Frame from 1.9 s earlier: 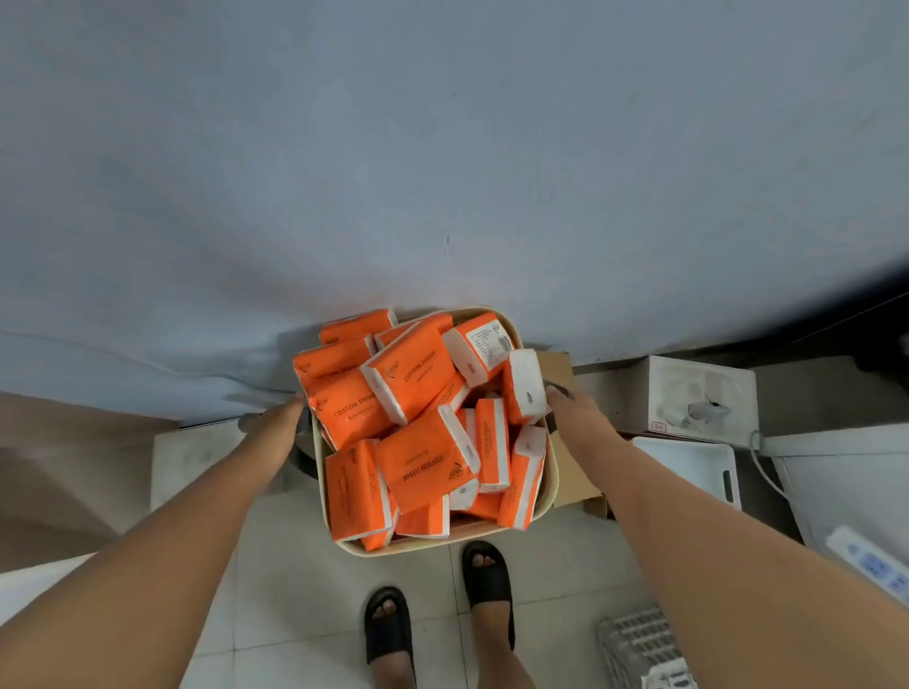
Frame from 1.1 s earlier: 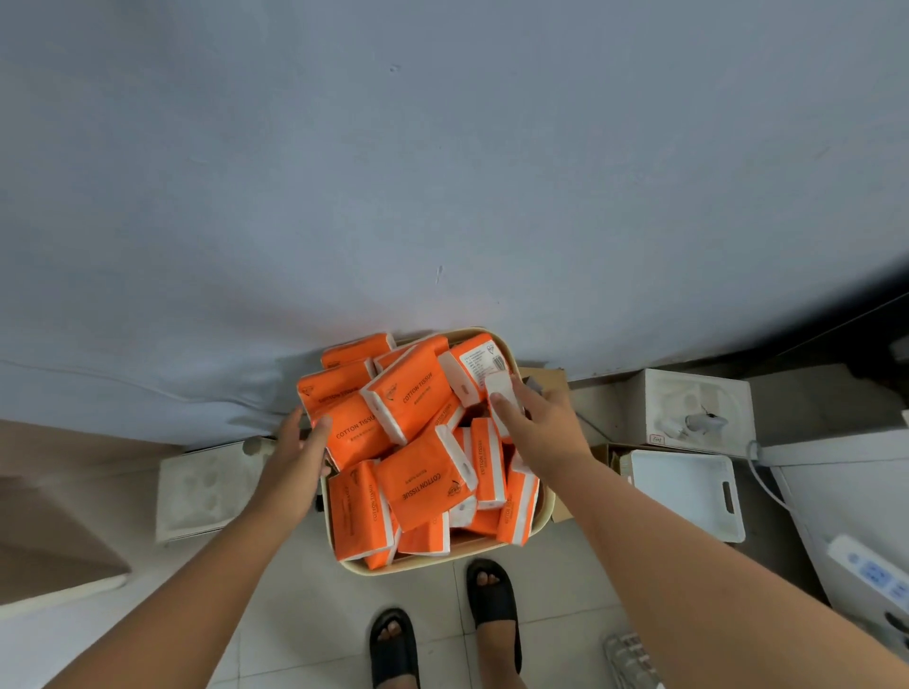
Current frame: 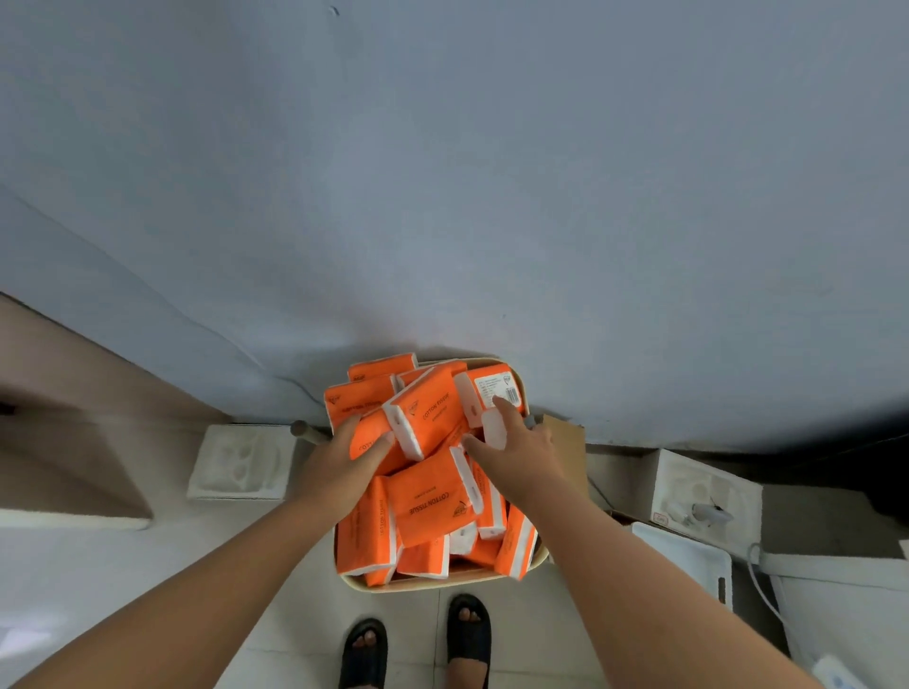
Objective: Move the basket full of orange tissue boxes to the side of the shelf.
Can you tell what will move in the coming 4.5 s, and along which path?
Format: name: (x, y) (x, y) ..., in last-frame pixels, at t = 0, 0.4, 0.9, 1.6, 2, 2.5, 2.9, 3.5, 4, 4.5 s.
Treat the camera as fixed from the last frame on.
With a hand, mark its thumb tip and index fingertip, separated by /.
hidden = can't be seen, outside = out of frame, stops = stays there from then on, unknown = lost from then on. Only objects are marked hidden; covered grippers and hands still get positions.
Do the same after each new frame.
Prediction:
beige basket of orange tissue packs: (433, 473) (316, 512) outside outside outside hidden hidden hidden hidden hidden
orange tissue pack: (494, 428) (368, 427) (55, 568) outside hidden hidden hidden hidden hidden hidden
left hand: (389, 426)/(379, 412) (221, 475)/(214, 452) outside outside unknown
right hand: (460, 432)/(496, 393) (312, 444)/(362, 392) outside/(30, 541) outside unknown

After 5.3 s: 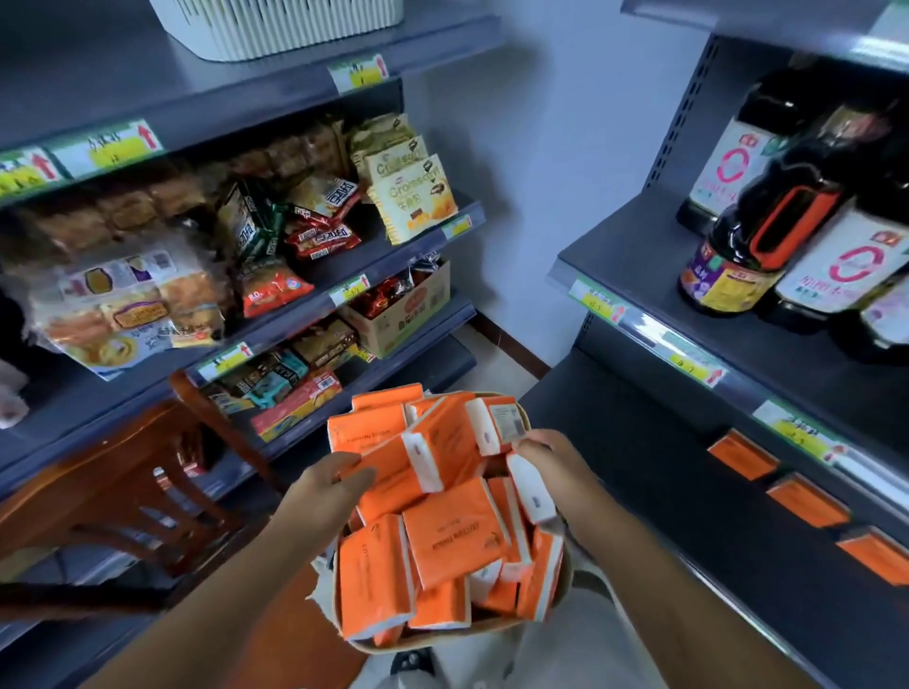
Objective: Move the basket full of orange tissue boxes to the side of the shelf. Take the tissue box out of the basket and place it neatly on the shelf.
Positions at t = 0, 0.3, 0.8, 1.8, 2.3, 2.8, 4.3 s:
beige basket of orange tissue packs: (450, 521) (475, 535) (513, 591) (506, 553) (494, 530) (502, 510) (502, 510)
orange tissue pack: (454, 533) (454, 533) (454, 533) (454, 533) (454, 533) (530, 569) (664, 506)
orange tissue pack: (442, 442) (442, 442) (442, 442) (442, 442) (442, 442) (509, 542) (629, 519)
orange tissue pack: (531, 487) (564, 474) (583, 515) (529, 500) stops
left hand: (370, 466)/(362, 457) (430, 462)/(435, 463) (467, 521)/(458, 527) (479, 552)/(469, 554) (484, 556)/(471, 571) (500, 527)/(478, 527) (600, 489)/(614, 486)
right hand: (517, 444)/(517, 440) (552, 433)/(556, 425) (569, 482)/(571, 465) (525, 512)/(524, 496) (532, 540)/(535, 535) (537, 559)/(544, 549) (670, 508)/(673, 505)

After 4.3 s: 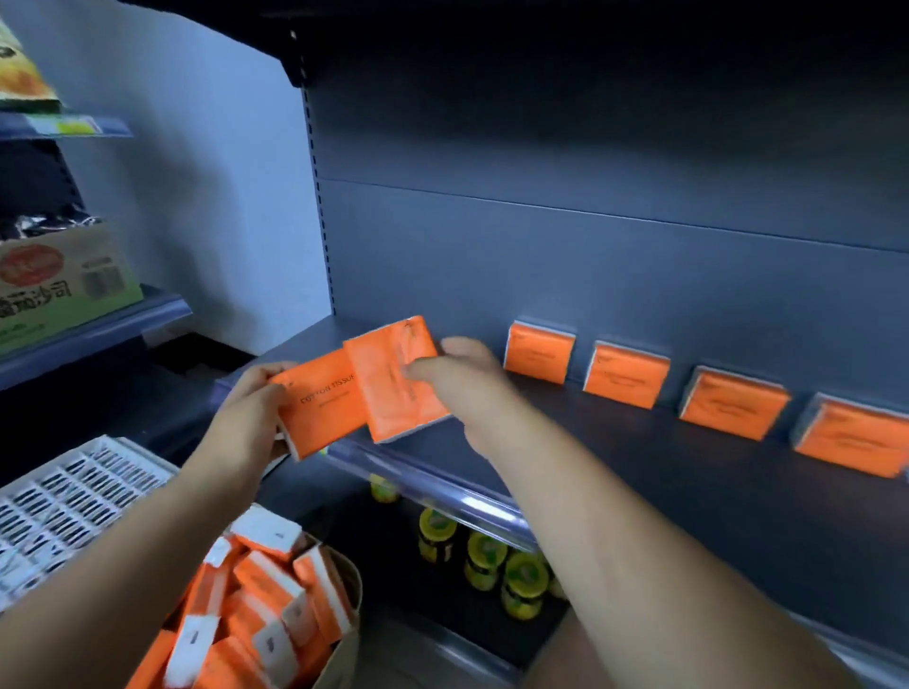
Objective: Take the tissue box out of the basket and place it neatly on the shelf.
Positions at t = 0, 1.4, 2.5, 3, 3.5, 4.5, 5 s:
orange tissue pack: (398, 378) (654, 383) (642, 369) (638, 382) (637, 381) (623, 386) (623, 386)
orange tissue pack: (321, 402) (515, 387) (531, 376) (533, 362) stops
left hand: (288, 393)/(306, 374) (498, 379)/(502, 363) (506, 379)/(522, 352) (506, 361)/(526, 335) (495, 360)/(489, 333) (213, 624)/(183, 583) (224, 636)/(215, 605)
right hand: (405, 376)/(413, 373) (643, 391)/(632, 360) (609, 383)/(603, 354) (574, 382)/(572, 342) (563, 377)/(570, 336) (249, 585)/(265, 549) (292, 548)/(277, 537)

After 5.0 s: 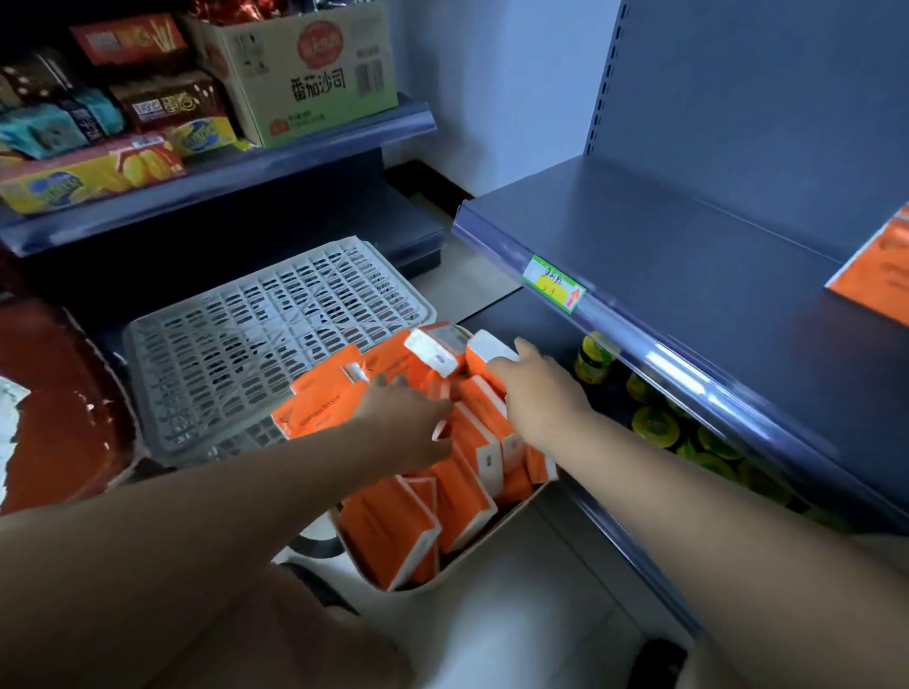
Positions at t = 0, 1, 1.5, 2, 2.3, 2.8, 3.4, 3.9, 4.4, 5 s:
orange tissue pack: (490, 358) (511, 324) (601, 332) (778, 339) outside outside outside outside outside outside
orange tissue pack: (433, 405) (433, 343) (510, 315) (637, 339) (815, 353) outside outside outside outside outside
left hand: (450, 442)/(441, 413) (430, 356)/(421, 337) (482, 300)/(487, 312) (612, 346)/(606, 253) (833, 321)/(775, 276) outside outside outside outside outside
right hand: (518, 393)/(504, 376) (535, 305)/(529, 281) (615, 283)/(608, 295) (773, 348)/(772, 309) outside outside outside outside outside outside

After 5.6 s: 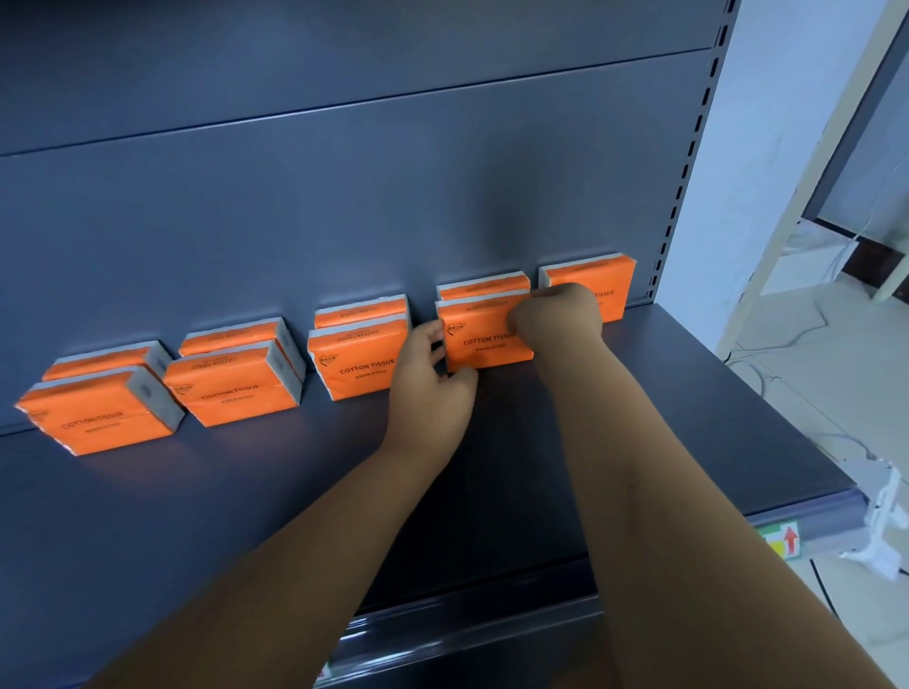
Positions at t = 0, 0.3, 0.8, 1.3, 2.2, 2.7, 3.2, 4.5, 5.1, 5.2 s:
orange tissue pack: outside outside outside outside outside outside outside outside (203, 450) (317, 407)
orange tissue pack: outside outside outside outside outside outside outside outside outside (191, 536)
left hand: (465, 369)/(464, 327) (467, 371)/(463, 323) (464, 374)/(472, 329) (379, 425)/(355, 377) unknown
right hand: (525, 316)/(524, 307) (528, 316)/(525, 307) (537, 316)/(538, 305) (376, 329)/(406, 302) outside outside outside outside (235, 489)/(184, 444) (359, 450)/(309, 411)

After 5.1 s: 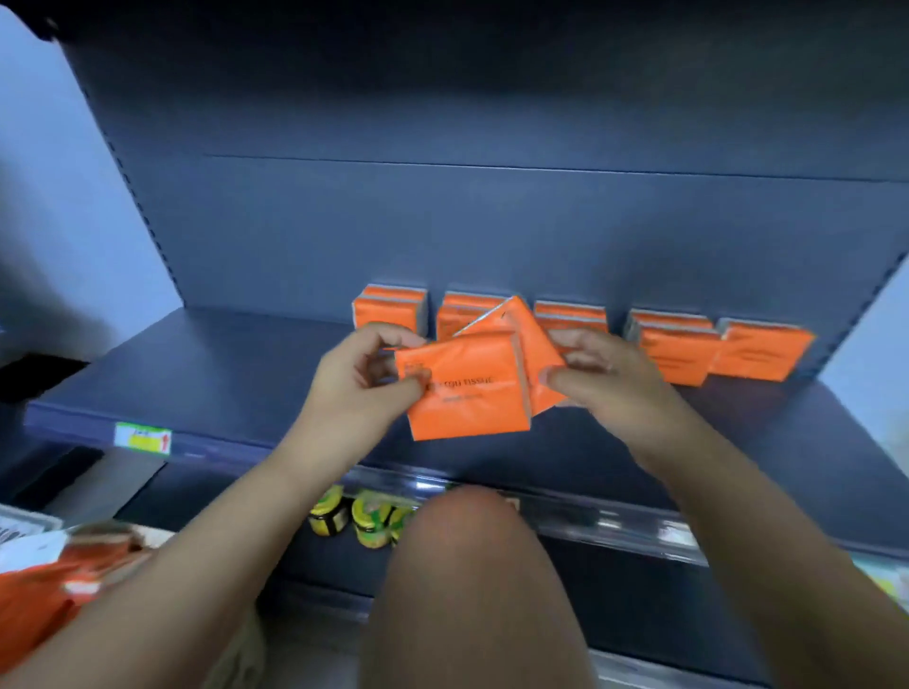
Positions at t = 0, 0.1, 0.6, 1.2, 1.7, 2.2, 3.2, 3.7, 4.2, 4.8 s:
orange tissue pack: (520, 352) (581, 352) (752, 373) (766, 367) (756, 359) (755, 359) (790, 349) stops
orange tissue pack: (464, 386) (543, 383) (749, 405) (769, 412) (738, 403) (733, 401) (763, 389) (784, 378) (791, 376) (793, 377)
left hand: (425, 378)/(422, 350) (500, 374)/(500, 346) (695, 392)/(710, 371) (732, 397)/(751, 377) (710, 389)/(723, 365) (706, 391)/(716, 361) (728, 391)/(719, 365) (777, 400)/(767, 369) (797, 393)/(779, 365) (791, 404)/(778, 380)
right hand: (543, 375)/(531, 342) (608, 382)/(594, 348) (790, 421)/(772, 390) (821, 373)/(790, 344) (795, 362)/(795, 338) (791, 360)/(791, 339) (795, 362)/(812, 371) (821, 367)/(827, 374) (820, 370)/(818, 371) (822, 369)/(823, 382)

